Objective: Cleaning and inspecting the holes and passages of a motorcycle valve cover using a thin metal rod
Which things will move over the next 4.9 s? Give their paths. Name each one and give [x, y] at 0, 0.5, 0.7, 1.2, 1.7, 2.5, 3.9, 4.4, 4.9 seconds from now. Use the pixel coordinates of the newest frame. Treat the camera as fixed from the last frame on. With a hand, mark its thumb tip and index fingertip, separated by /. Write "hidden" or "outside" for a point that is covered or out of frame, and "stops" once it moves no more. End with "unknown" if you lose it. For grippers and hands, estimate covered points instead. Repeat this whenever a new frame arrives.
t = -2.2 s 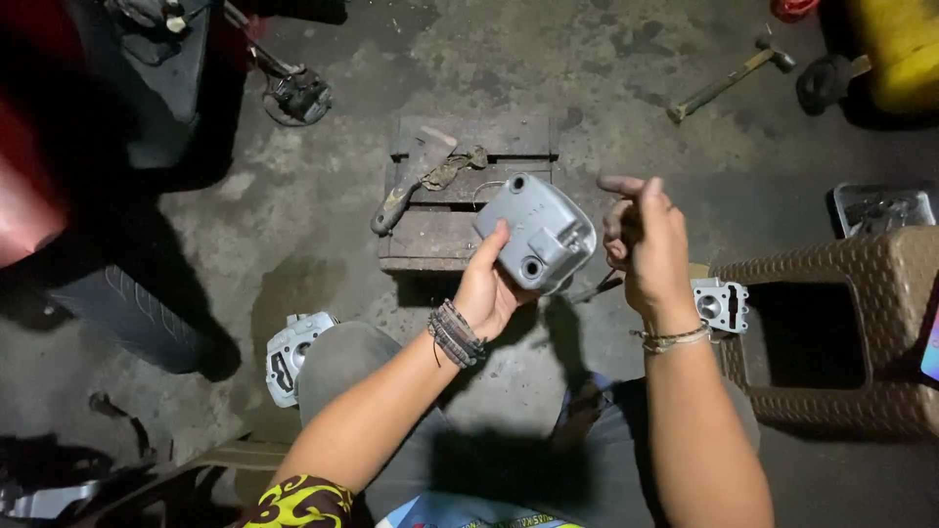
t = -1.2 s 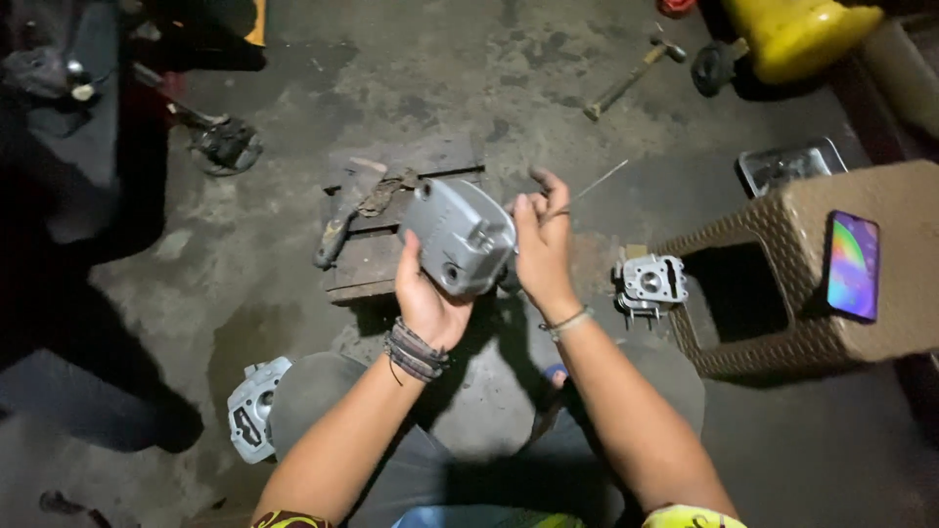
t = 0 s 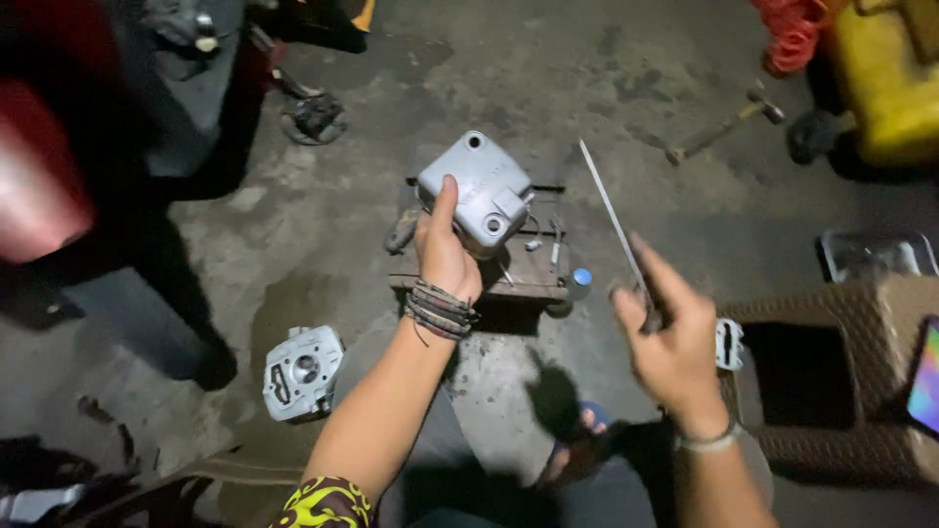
silver Honda valve cover: [477, 191] [458, 196] [456, 196] [469, 200] [466, 194] [464, 198] [472, 206] [499, 215] [508, 213]
thin metal rod tool with dark handle: [622, 235] [527, 271] [529, 268] [534, 274] [539, 274] [546, 267] [546, 270] [628, 248] [642, 240]
left hand: [447, 173]/[446, 186] [419, 191]/[434, 183] [422, 192]/[432, 186] [434, 194]/[446, 187] [430, 193]/[442, 180] [432, 195]/[441, 184] [444, 204]/[454, 193] [460, 207]/[483, 197] [483, 200]/[482, 203]
right hand: [611, 293]/[629, 236] [542, 336]/[537, 278] [548, 334]/[544, 278] [551, 339]/[546, 284] [556, 336]/[550, 284] [584, 327]/[555, 276] [565, 319]/[555, 281] [648, 301]/[644, 256] [634, 279]/[627, 260]

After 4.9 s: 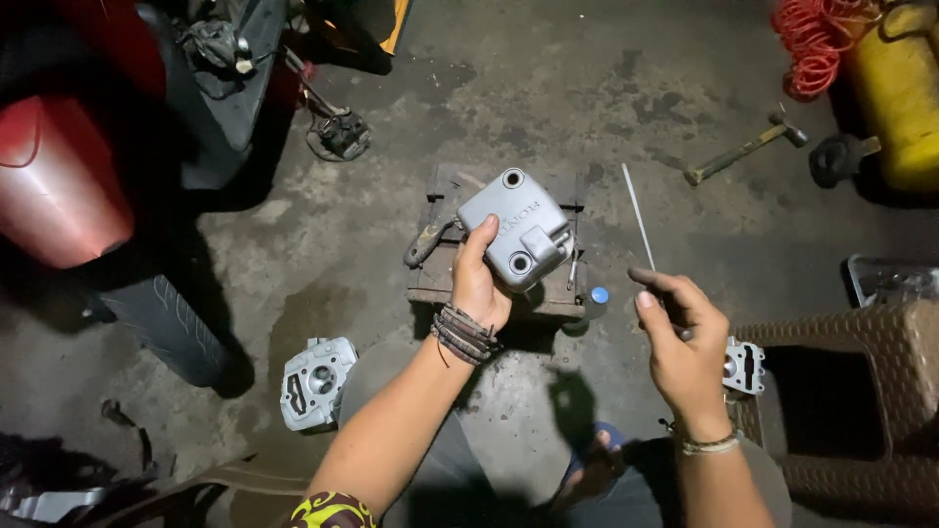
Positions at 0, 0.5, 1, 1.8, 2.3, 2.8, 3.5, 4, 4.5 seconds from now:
silver Honda valve cover: [516, 227] [510, 221] [517, 220] [481, 207] [481, 207] [481, 206] [486, 211] stops
thin metal rod tool with dark handle: [648, 255] [578, 281] [558, 296] [542, 296] [553, 298] [569, 283] [572, 296] [571, 294] [576, 288]
left hand: [492, 215]/[491, 217] [464, 213]/[490, 208] [463, 212]/[494, 207] [439, 205]/[460, 199] [441, 202]/[460, 197] [445, 196]/[448, 196] [453, 199]/[451, 195] [460, 205]/[458, 199] [464, 205]/[456, 198]
right hand: [641, 293]/[633, 275] [598, 320]/[594, 293] [581, 318]/[568, 299] [578, 321]/[559, 308] [588, 323]/[569, 306] [604, 307]/[584, 295] [611, 319]/[588, 304] [608, 315]/[587, 301] [609, 310]/[591, 295]

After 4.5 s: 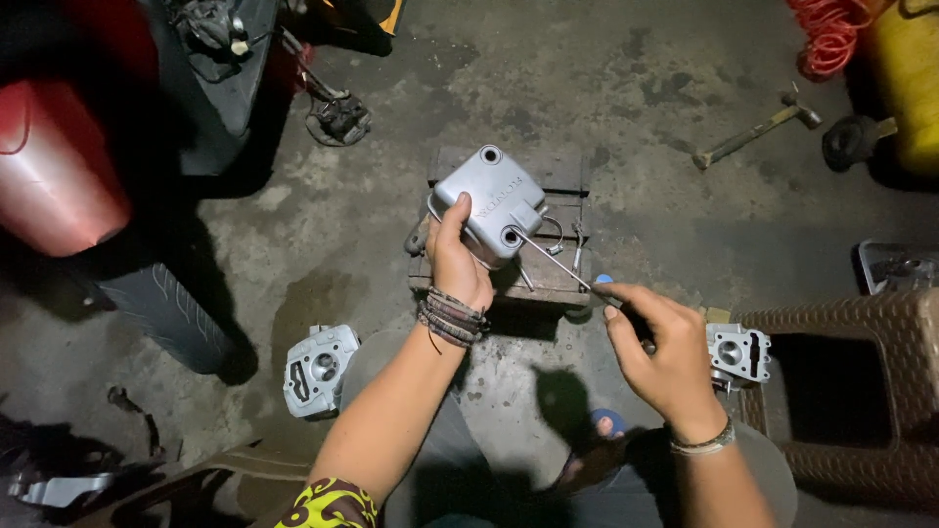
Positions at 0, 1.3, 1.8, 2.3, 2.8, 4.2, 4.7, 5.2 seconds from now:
silver Honda valve cover: [489, 202] [493, 213] [504, 216] [520, 222] [521, 235] [522, 238] stops
thin metal rod tool with dark handle: [581, 282] [582, 281] [616, 269] [642, 247] [604, 260] [607, 265] [631, 257] [626, 288]
left hand: [465, 195]/[457, 188] [471, 199]/[466, 197] [469, 195]/[482, 198] [460, 192]/[480, 193] [462, 196]/[483, 207] [465, 199]/[480, 189] [458, 200]/[487, 197] [465, 201]/[486, 208]
right hand: [615, 304]/[596, 289] [616, 315]/[595, 293] [641, 300]/[629, 269] [653, 285]/[654, 256] [621, 296]/[616, 272] [622, 295]/[618, 276] [645, 292]/[644, 272] [653, 314]/[639, 301]

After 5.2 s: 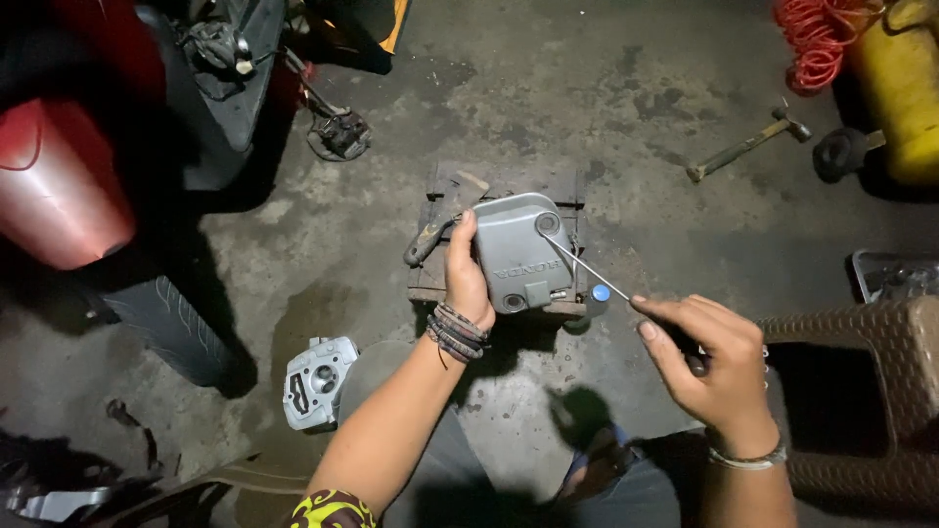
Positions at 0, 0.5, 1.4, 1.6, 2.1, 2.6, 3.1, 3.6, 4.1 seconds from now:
thin metal rod tool with dark handle: [621, 293] [626, 286] [629, 291] [629, 292] [639, 294] [636, 281] [622, 289] [654, 273] [639, 283]
left hand: [465, 213]/[485, 219] [467, 219]/[502, 220] [473, 215]/[503, 221] [476, 217]/[505, 223] [486, 224]/[504, 242] [473, 214]/[505, 219] [479, 217]/[505, 222] [492, 221]/[504, 216] [496, 224]/[504, 215]
right hand: [647, 319]/[633, 306] [661, 323]/[642, 292] [669, 332]/[647, 298] [671, 336]/[650, 302] [680, 330]/[659, 299] [673, 320]/[655, 289] [657, 326]/[636, 296] [687, 312]/[674, 281] [673, 317]/[660, 289]

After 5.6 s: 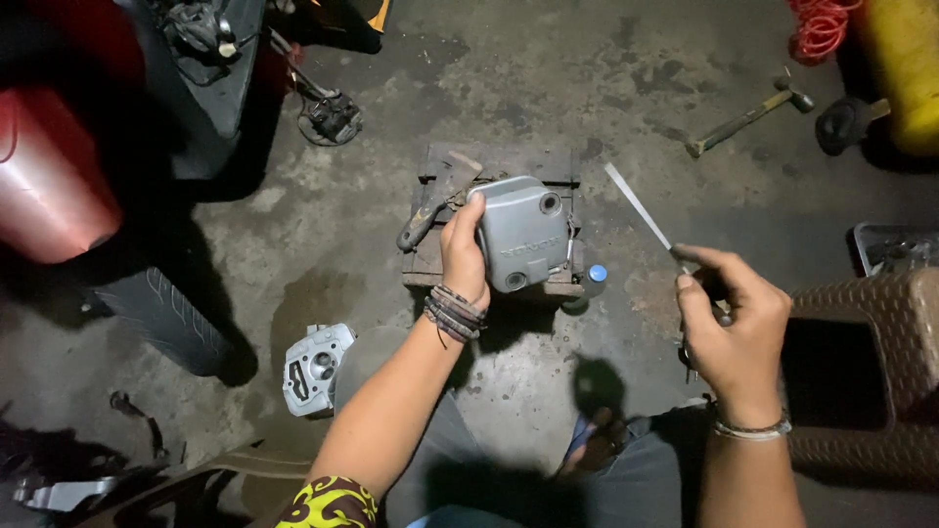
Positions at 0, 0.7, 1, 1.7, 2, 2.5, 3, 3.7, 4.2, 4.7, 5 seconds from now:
silver Honda valve cover: [521, 233] [564, 293] [560, 305] [590, 270] [597, 245] [480, 188] [465, 182] [477, 188] [482, 192] [489, 197] [478, 191]
thin metal rod tool with dark handle: [665, 242] [641, 231] [619, 231] [631, 205] [652, 194] [608, 234] [560, 256] [559, 262] [562, 262] [569, 262] [580, 254]
left hand: [470, 201]/[496, 203] [547, 227]/[558, 248] [563, 238]/[571, 246] [509, 200]/[535, 200] [551, 236]/[574, 237] [451, 185]/[455, 189] [453, 176]/[424, 189] [464, 176]/[447, 186] [464, 180]/[456, 192] [476, 188]/[464, 201] [477, 185]/[451, 197]
right hand: [687, 284]/[683, 251] [637, 265]/[623, 242] [609, 276]/[610, 245] [660, 251]/[644, 241] [670, 243]/[655, 229] [621, 273]/[623, 233] [579, 297]/[567, 270] [583, 298]/[567, 273] [581, 305]/[568, 276] [594, 313]/[581, 280] [586, 299]/[588, 269]

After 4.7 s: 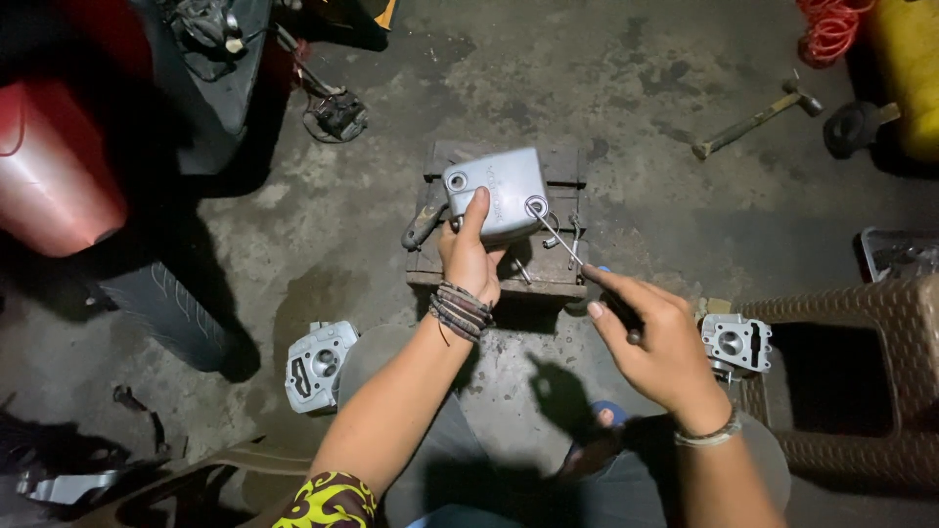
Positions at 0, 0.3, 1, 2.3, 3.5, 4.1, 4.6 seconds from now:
thin metal rod tool with dark handle: [577, 260] [587, 252] [579, 251] [590, 259] [588, 258] [592, 262] [605, 262]
left hand: [483, 184]/[470, 197] [484, 181]/[457, 193] [483, 183]/[460, 195] [487, 184]/[472, 201] [488, 190]/[477, 206] [483, 188]/[475, 201] [463, 181]/[465, 194]
right hand: [601, 311]/[589, 278] [593, 297]/[596, 266] [589, 304]/[587, 270] [600, 308]/[598, 280] [598, 303]/[594, 279] [609, 304]/[601, 283] [616, 306]/[611, 277]

